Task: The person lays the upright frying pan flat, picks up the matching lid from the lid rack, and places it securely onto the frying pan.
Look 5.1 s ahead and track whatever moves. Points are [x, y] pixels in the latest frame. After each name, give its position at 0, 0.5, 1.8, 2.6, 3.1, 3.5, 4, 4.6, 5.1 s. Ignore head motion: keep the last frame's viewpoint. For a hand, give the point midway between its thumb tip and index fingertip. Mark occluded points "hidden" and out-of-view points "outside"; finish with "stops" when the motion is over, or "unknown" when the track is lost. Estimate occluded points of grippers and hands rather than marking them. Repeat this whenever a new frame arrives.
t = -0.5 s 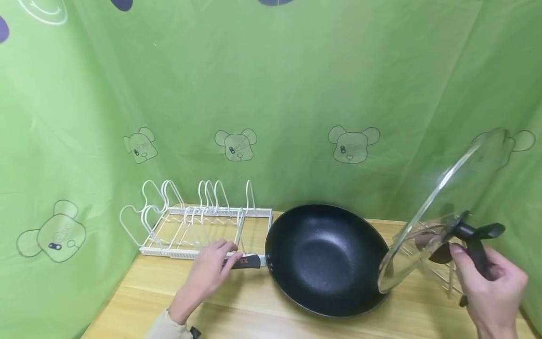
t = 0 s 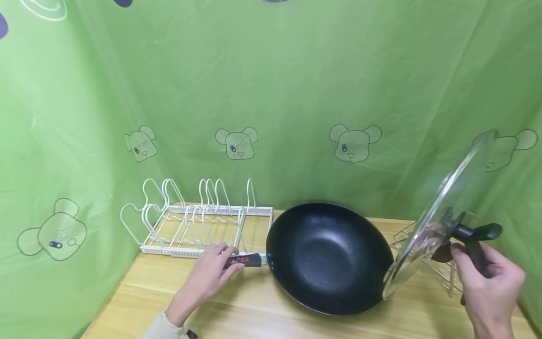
large glass lid with black handle: [440, 216] [428, 215] [380, 219] [360, 230] [355, 232] [349, 236] [342, 241] [335, 251] [332, 255]
right hand: [467, 243] [465, 240] [433, 225] [407, 221] [391, 216] [382, 218] [371, 224] [362, 233] [358, 237]

